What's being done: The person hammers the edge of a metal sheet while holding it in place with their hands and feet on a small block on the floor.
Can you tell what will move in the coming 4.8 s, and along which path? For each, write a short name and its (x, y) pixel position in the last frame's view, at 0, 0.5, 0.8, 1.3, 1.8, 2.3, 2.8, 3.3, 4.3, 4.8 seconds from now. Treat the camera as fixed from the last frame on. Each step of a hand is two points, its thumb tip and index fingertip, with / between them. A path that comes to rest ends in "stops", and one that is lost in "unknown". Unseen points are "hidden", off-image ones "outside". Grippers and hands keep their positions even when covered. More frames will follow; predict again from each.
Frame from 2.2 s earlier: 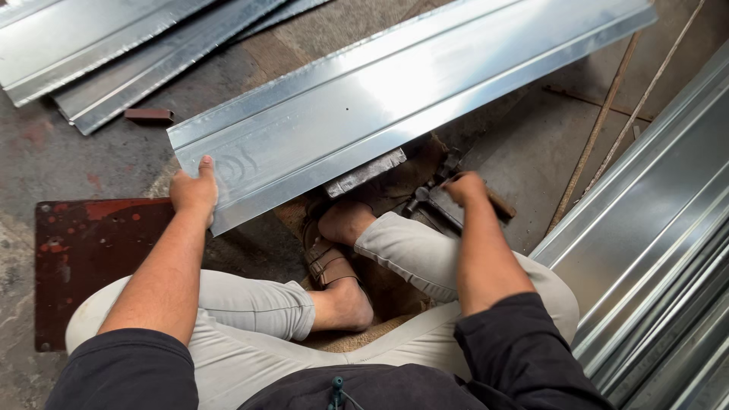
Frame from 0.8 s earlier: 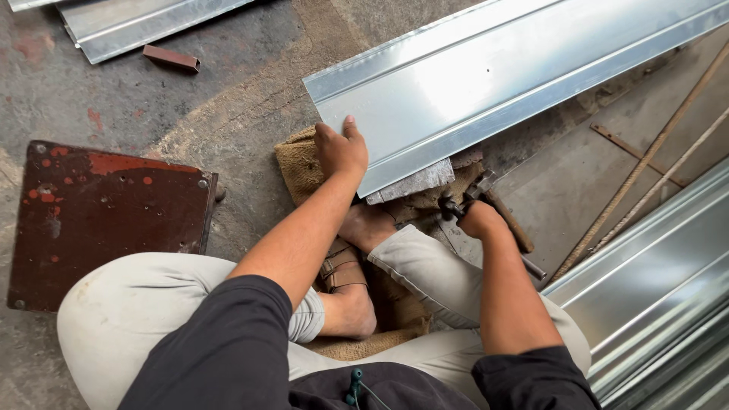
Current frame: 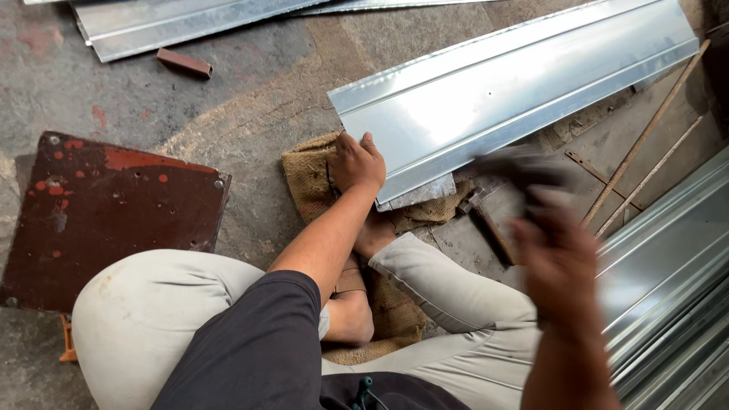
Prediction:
ball-peen hammer with steel handle: (541, 216) (446, 232) (662, 272) (497, 201) (433, 222) (408, 230) (630, 325) (703, 309) (516, 195) (473, 203)
left hand: (370, 136)/(352, 144) (368, 133)/(347, 135) (364, 131)/(349, 138) (362, 132)/(347, 137) (364, 131)/(351, 139) (370, 131)/(346, 137) (383, 137)/(344, 136) (380, 140)/(337, 135) (375, 140)/(328, 130) (378, 138)/(337, 134)
right hand: (517, 226)/(530, 196) (436, 234)/(443, 214) (651, 275)/(715, 256) (477, 221)/(499, 190) (423, 239)/(434, 212) (419, 242)/(422, 228) (545, 283)/(562, 259) (666, 334)/(670, 284) (512, 222)/(520, 207) (472, 216)/(476, 201)

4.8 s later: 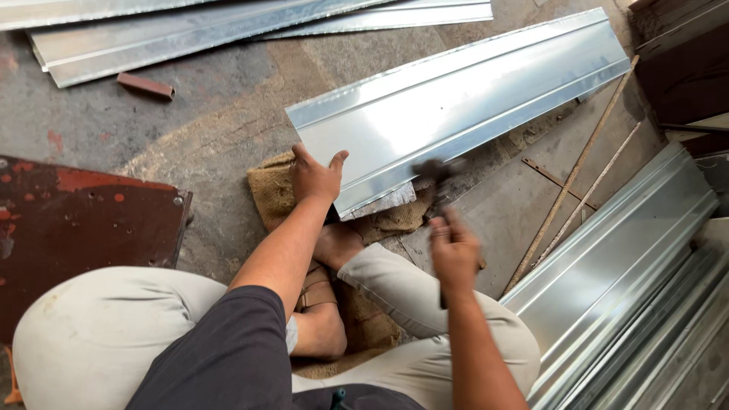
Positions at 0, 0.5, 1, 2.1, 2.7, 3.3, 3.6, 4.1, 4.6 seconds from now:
ball-peen hammer with steel handle: (440, 210) (449, 217) (577, 286) (561, 260) (516, 268) (566, 309) (399, 222) (395, 227) (448, 232)
left hand: (347, 151)/(307, 148) (348, 153)/(304, 147) (348, 149)/(307, 145) (347, 148)/(306, 142) (342, 146)/(303, 140) (334, 143)/(304, 141) stops
right hand: (439, 221)/(443, 207) (452, 229)/(447, 222) (508, 255)/(518, 241) (504, 282)/(507, 251) (466, 277)/(466, 249) (485, 287)/(485, 258) (404, 239)/(404, 224) (402, 239)/(405, 224) (431, 248)/(434, 232)

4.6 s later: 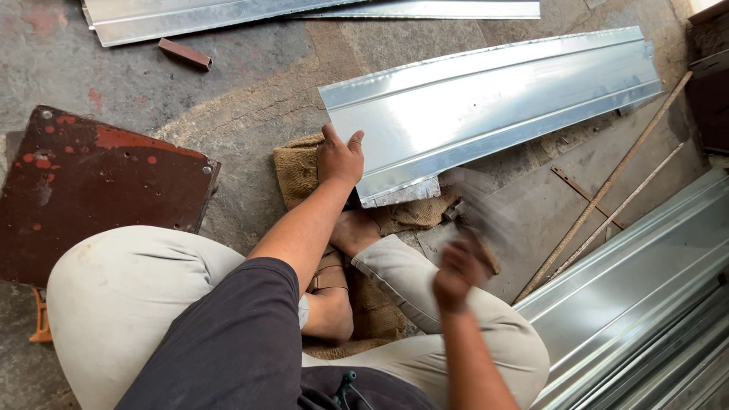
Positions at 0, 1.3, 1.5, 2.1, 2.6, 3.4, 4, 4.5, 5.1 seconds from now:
long ribbed galvanized metal sheet: (491, 106) (489, 102) (490, 101) (485, 103) (482, 107) (478, 102) (478, 109) (438, 113) (457, 106)
ball-peen hammer with steel handle: (469, 230) (449, 203) (626, 227) (641, 223) (539, 186) (520, 232) (458, 222) (476, 236) (489, 221)
left hand: (361, 133)/(333, 130) (356, 133)/(329, 131) (355, 133)/(329, 130) (355, 132)/(328, 130) (354, 135)/(328, 132) (351, 132)/(325, 131) (363, 134)/(334, 133) (272, 129)/(252, 132) (285, 128)/(262, 142)
right hand: (451, 244)/(456, 229) (441, 224)/(443, 213) (567, 255)/(579, 231) (566, 243)/(572, 224) (526, 225)/(514, 213) (486, 236)/(501, 220) (454, 225)/(450, 228) (473, 229)/(470, 235) (464, 240)/(475, 227)

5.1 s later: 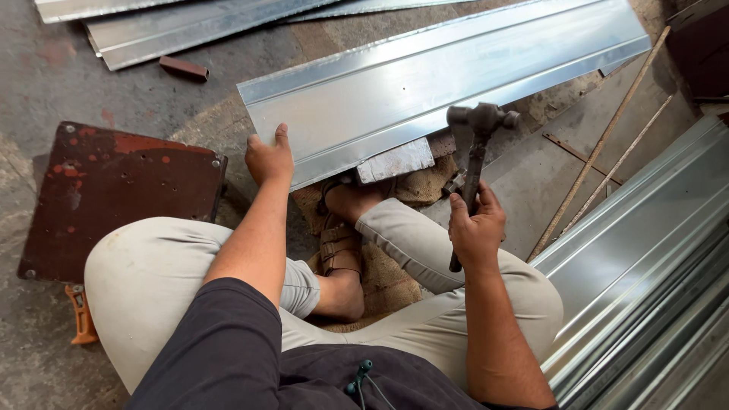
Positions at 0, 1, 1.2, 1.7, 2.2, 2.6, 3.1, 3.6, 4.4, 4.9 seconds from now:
ball-peen hammer with steel handle: (474, 173) (506, 148) (588, 258) (586, 198) (524, 128) (409, 180) (441, 180) (572, 217) (450, 164) (435, 175)
right hand: (454, 194)/(463, 181) (467, 188)/(476, 178) (471, 207)/(484, 192) (534, 213)/(519, 190) (497, 183)/(490, 182) (421, 199)/(418, 198) (434, 200)/(433, 197) (470, 196)/(472, 186) (452, 187)/(447, 190) (448, 190)/(446, 186)

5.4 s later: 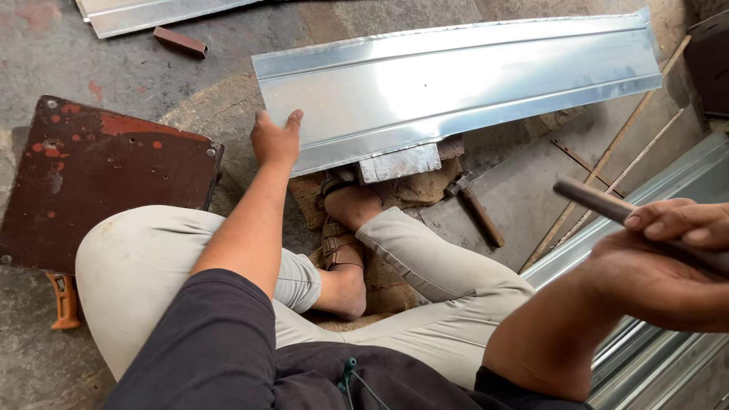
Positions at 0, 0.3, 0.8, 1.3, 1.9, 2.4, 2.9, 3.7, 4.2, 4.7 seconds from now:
ball-peen hammer with steel handle: (666, 231) (403, 188) (408, 185) (516, 223) (469, 197) (533, 215) (588, 216) (434, 173) (436, 176) (471, 184)
right hand: outside/(689, 230) (414, 195)/(416, 183) (405, 194)/(409, 183) (474, 219)/(472, 206) (449, 206)/(447, 196) (482, 214)/(486, 197) (533, 219)/(531, 200) (439, 185)/(440, 174) (444, 182)/(445, 176) (451, 187)/(452, 177)

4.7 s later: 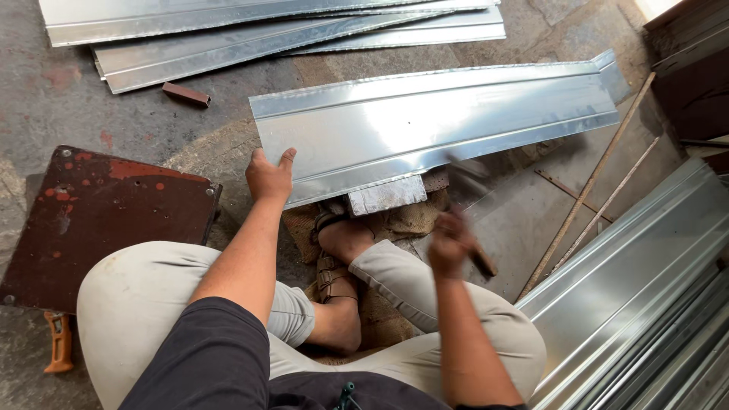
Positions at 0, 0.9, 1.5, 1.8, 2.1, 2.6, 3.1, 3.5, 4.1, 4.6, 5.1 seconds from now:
long ribbed galvanized metal sheet: (432, 122) (431, 120) (434, 121) (426, 124) (421, 127) (421, 124) (425, 126) (416, 133) (387, 149) (369, 144) (394, 133)
ball-peen hammer with steel handle: (458, 207) (465, 198) (388, 212) (397, 210) (477, 188) (425, 206) (428, 201) (434, 229) (446, 246) (453, 240) (456, 230)
left hand: (294, 151)/(271, 158) (296, 149)/(272, 158) (297, 149)/(275, 157) (296, 152)/(271, 154) (289, 154)/(253, 160) (280, 154)/(246, 159) (278, 152)/(248, 159) (268, 141)/(249, 143) (195, 160)/(163, 165) (288, 196)/(307, 159) (302, 212)/(320, 181)
right hand: (440, 211)/(440, 202) (449, 220)/(448, 202) (393, 220)/(396, 215) (400, 219)/(401, 218) (480, 220)/(472, 211) (440, 215)/(439, 210) (426, 211)/(429, 211) (429, 230)/(426, 237) (442, 240)/(439, 245) (443, 234)/(445, 241) (442, 234)/(443, 236)

